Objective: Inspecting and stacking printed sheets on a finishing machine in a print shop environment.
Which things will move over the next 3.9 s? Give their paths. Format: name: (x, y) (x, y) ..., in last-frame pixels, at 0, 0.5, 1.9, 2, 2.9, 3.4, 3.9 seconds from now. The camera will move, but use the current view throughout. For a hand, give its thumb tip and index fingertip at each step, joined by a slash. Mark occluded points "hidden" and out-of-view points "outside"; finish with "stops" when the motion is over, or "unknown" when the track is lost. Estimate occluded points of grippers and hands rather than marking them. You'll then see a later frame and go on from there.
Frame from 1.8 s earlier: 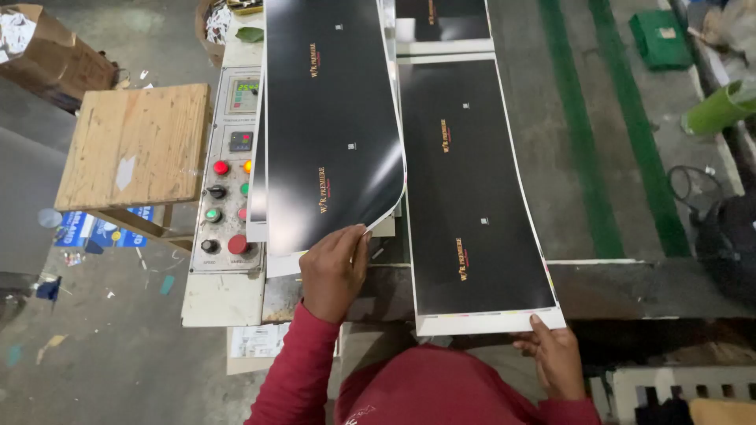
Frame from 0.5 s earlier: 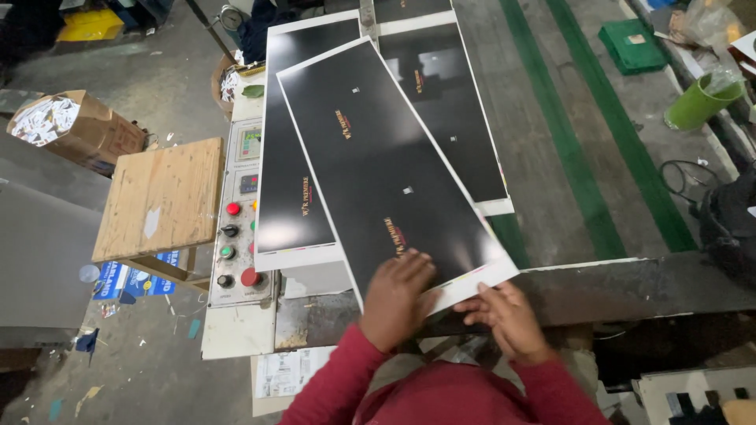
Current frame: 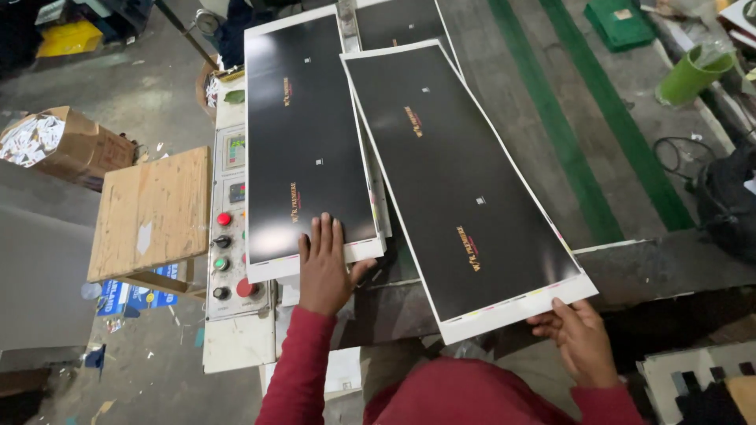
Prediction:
black printed sheet with white border: (455, 179) (472, 194) (449, 179) (448, 170) (412, 47) stops
black printed sheet with white border: (305, 136) (309, 136) (317, 180) (318, 181) (393, 186) (450, 204) (483, 215)
black printed sheet with white border: hidden hidden hidden hidden (293, 176) (293, 176) (311, 161)
left hand: (373, 259)/(333, 221) (332, 245)/(332, 230) (346, 293)/(347, 286) (348, 293)/(349, 286) (419, 300)/(409, 273) (354, 261)/(320, 229) (300, 238)/(300, 237)
right hand: (558, 303)/(547, 294) (556, 319)/(548, 311) (511, 289)/(510, 285) (507, 277)/(506, 272) (488, 304)/(481, 299) (566, 319)/(559, 310) (586, 338)/(578, 332)

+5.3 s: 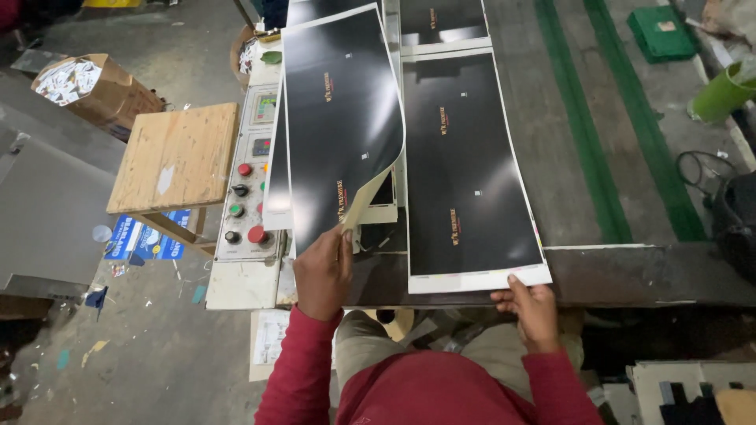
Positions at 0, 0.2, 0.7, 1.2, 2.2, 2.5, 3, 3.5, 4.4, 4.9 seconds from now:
black printed sheet with white border: (464, 165) (460, 151) (459, 37) (459, 37) (459, 37) (459, 37) (459, 37) (459, 37) (459, 37) hidden
black printed sheet with white border: (340, 136) (335, 138) (389, 168) (472, 174) (499, 201) (502, 200) (487, 196) (467, 167) (471, 19) (471, 19)
black printed sheet with white border: hidden hidden (283, 127) (283, 127) (360, 139) (382, 133) (372, 129) (349, 133) (415, 162) (488, 175)
left hand: (346, 234)/(345, 225) (348, 234)/(351, 229) (450, 300)/(445, 274) (364, 219)/(343, 190) (363, 243)/(361, 234) (356, 237)/(355, 228) (350, 237)/(348, 229) (350, 238)/(350, 236) (432, 295)/(431, 269) (359, 218)/(341, 191)
right hand: (513, 279)/(508, 278) (513, 257)/(512, 253) (479, 281)/(455, 286) (558, 301)/(554, 296) (566, 330)/(560, 325) (560, 330)/(552, 323) (541, 323)/(535, 318) (507, 276)/(506, 277) (450, 287)/(439, 281) (542, 306)/(536, 299)

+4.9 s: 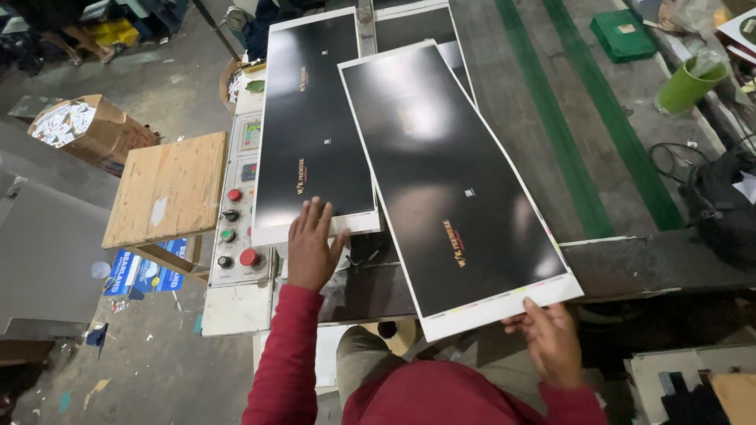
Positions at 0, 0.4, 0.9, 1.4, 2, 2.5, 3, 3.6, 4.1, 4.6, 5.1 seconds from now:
black printed sheet with white border: (443, 177) (463, 198) (473, 204) (464, 199) (436, 174) (410, 54) stops
black printed sheet with white border: (310, 122) (310, 122) (332, 136) (337, 134) (304, 144) (300, 153) (369, 172) (448, 189) (467, 208) (461, 197) (443, 187)
black printed sheet with white border: hidden hidden hidden hidden hidden hidden (289, 131) (289, 131) (313, 121) (331, 120) (303, 120)
left hand: (347, 230)/(328, 205) (344, 245)/(328, 219) (339, 238)/(338, 232) (338, 242)/(336, 234) (336, 246)/(337, 241) (347, 255)/(347, 248) (434, 288)/(423, 264) (366, 247)/(334, 213) (322, 223)/(320, 211) (356, 247)/(353, 235) (347, 249)/(346, 240)
right hand: (530, 304)/(523, 297) (550, 329)/(541, 325) (550, 335)/(545, 325) (539, 330)/(533, 324) (494, 287)/(495, 285) (480, 272)/(481, 261) (466, 287)/(459, 284) (554, 318)/(546, 310) (564, 333)/(558, 320) (551, 328)/(546, 320) (524, 322)/(520, 316)

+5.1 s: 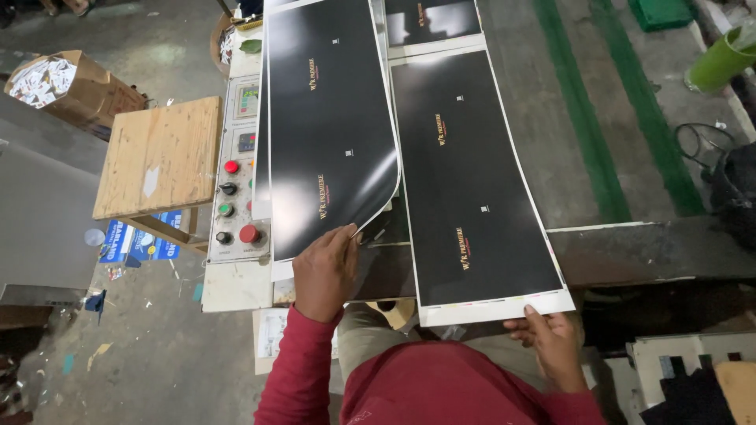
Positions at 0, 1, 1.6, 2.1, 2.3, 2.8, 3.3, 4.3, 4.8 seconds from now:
black printed sheet with white border: (468, 181) (463, 32) (463, 32) (463, 32) (463, 32) (463, 32) (463, 32) (463, 32) hidden
black printed sheet with white border: (330, 128) (345, 196) (434, 175) (479, 188) (488, 193) (494, 193) (490, 187) (446, 16) (446, 16)
black printed sheet with white border: hidden (313, 104) (313, 104) (313, 104) (313, 104) (339, 120) (344, 125) (331, 132) (385, 166)
left hand: (353, 237)/(351, 227) (422, 269)/(417, 257) (366, 219)/(359, 202) (361, 232)/(340, 200) (346, 224)/(339, 202) (351, 225)/(347, 216) (359, 234)/(356, 228) (361, 243)/(360, 237) (449, 296)/(445, 273)
right hand: (530, 310)/(526, 303) (468, 285)/(460, 264) (527, 289)/(517, 277) (569, 320)/(558, 311) (573, 323)/(564, 312) (566, 322)/(555, 312) (549, 315)/(541, 308) (501, 262)/(501, 249) (463, 276)/(454, 278)

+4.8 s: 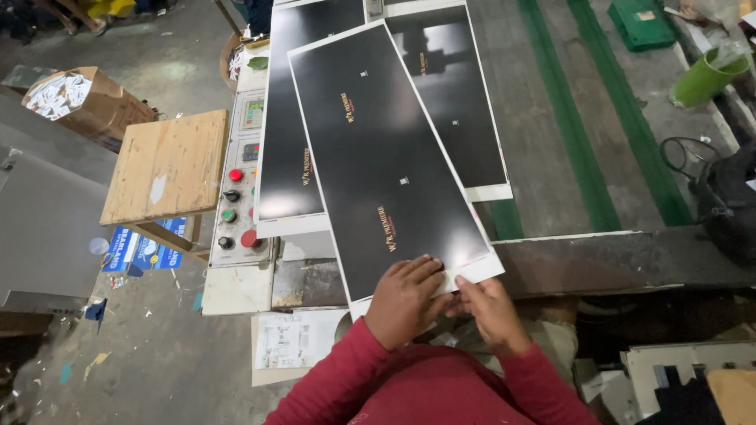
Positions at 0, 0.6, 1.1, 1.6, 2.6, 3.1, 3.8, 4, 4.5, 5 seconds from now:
black printed sheet with white border: (380, 162) (469, 169) (488, 195) (482, 190) (451, 156) (440, 33) stops
black printed sheet with white border: (281, 130) (281, 130) (325, 115) (338, 138) (333, 140) (344, 148) (437, 162) (461, 168) (480, 196) (479, 193)
black printed sheet with white border: hidden hidden hidden hidden hidden hidden (314, 103) (314, 103) (323, 111) (345, 138)
left hand: (445, 296)/(441, 274) (372, 228)/(340, 193) (348, 224)/(345, 211) (362, 234)/(360, 232) (362, 241)/(361, 239) (396, 264)/(393, 251) (361, 223)/(358, 207) (371, 228)/(338, 193) (349, 223)/(343, 211) (369, 233)/(367, 237)
right hand: (460, 279)/(452, 282) (551, 305)/(542, 300) (565, 323)/(555, 320) (556, 320)/(549, 317) (502, 262)/(501, 261) (473, 283)/(469, 263) (538, 289)/(531, 278) (559, 298)/(551, 288) (568, 320)/(561, 313) (563, 318)/(556, 311)

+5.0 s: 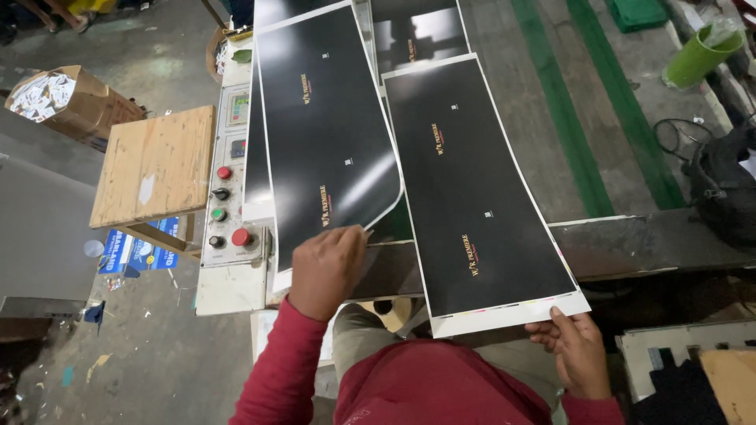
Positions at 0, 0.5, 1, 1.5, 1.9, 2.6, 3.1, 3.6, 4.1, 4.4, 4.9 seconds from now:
black printed sheet with white border: (469, 189) (452, 188) (431, 154) (378, 24) stops
black printed sheet with white border: (327, 138) (323, 142) (314, 146) (333, 152) (365, 166) (464, 180) (472, 196) (469, 193) (457, 184) (446, 163) (435, 128)
black printed sheet with white border: hidden hidden hidden hidden (242, 130) (242, 130) (242, 130) (242, 130) (288, 134) (293, 143) (276, 144)
left hand: (359, 233)/(357, 237) (356, 239)/(355, 238) (354, 244)/(354, 242) (401, 264)/(398, 256) (434, 277)/(428, 255) (359, 232)/(337, 200) (340, 224)/(334, 199) (354, 223)/(330, 181) (323, 222)/(318, 219) (331, 240)/(329, 225) (343, 247)/(345, 231)
right hand: (558, 309)/(551, 302) (539, 306)/(530, 300) (506, 256)/(505, 252) (474, 279)/(470, 258) (483, 274)/(473, 271) (571, 303)/(562, 300) (568, 313)/(559, 311) (560, 311)/(553, 308) (537, 301)/(529, 297) (513, 272)/(508, 267) (501, 244)/(504, 232)

